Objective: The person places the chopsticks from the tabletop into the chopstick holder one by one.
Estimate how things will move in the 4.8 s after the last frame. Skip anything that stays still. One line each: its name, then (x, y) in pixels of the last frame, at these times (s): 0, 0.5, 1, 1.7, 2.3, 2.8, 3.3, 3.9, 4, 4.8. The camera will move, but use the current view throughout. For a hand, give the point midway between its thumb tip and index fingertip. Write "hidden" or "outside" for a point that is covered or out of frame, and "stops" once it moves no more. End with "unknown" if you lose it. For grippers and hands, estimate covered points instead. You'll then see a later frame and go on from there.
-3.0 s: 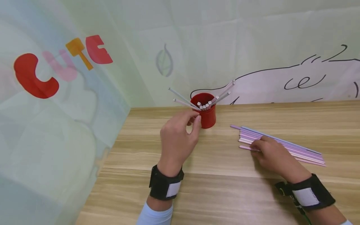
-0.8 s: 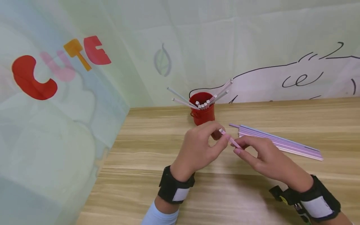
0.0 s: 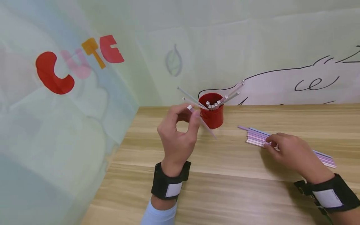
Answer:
pink chopstick: (202, 122) (195, 118) (186, 106) (192, 101) (202, 106) hidden hidden hidden hidden hidden
pale pink chopstick: (291, 154) (291, 154) (290, 155) (290, 155) (290, 156) (291, 159) (289, 160) (278, 160) (277, 160) (256, 151)
left hand: (190, 109) (178, 106) (166, 95) (173, 94) (191, 101) (192, 104) (197, 108) (217, 122) (221, 125) (231, 139)
right hand: (257, 144) (259, 148) (258, 151) (258, 150) (260, 149) (261, 151) (259, 155) (256, 155) (255, 154) (248, 152)

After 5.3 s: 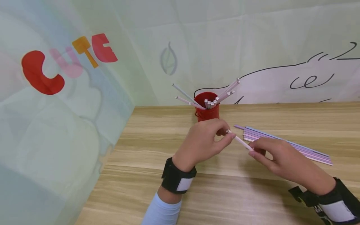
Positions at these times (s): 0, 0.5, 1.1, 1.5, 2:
pale pink chopstick: (247, 147) (229, 132) (205, 113) (195, 109) (187, 105)
left hand: (224, 135) (215, 120) (193, 106) (180, 104) (169, 101)

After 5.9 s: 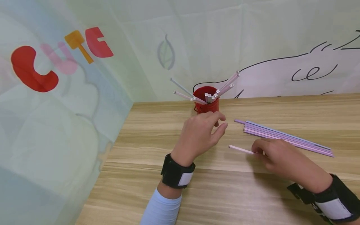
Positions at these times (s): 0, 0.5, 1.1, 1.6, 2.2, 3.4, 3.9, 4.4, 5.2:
pale pink chopstick: (268, 158) (253, 150) (248, 141) (235, 128) (226, 123) (193, 100) (207, 102) hidden hidden
left hand: (217, 123) (223, 129) (224, 129) (215, 112) (201, 105) (185, 98) (197, 102) (202, 104) (206, 113)
right hand: (246, 153) (241, 149) (240, 146) (240, 148) (241, 146) (242, 149) (241, 149) (242, 149) (251, 142)

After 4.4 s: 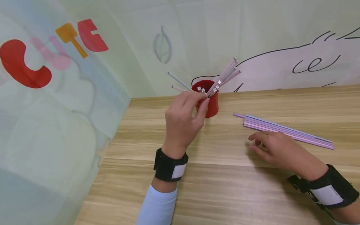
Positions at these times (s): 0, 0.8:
left hand: (200, 99) (205, 108)
right hand: (241, 144) (250, 137)

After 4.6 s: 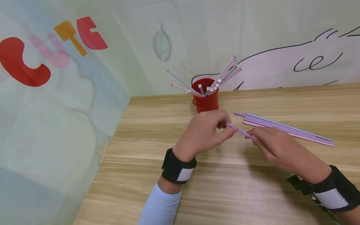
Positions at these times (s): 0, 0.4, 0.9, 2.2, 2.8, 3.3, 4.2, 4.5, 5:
purple chopstick: (252, 137) (242, 130) (227, 119) (199, 99) (201, 95) (205, 93) hidden hidden hidden
left hand: (225, 129) (225, 119) (221, 109) (187, 97) (188, 93) (196, 94) (204, 98) (208, 102) (217, 110)
right hand: (241, 138) (239, 141) (238, 143) (244, 145) (244, 145) (244, 146) (242, 144) (246, 137) (255, 133)

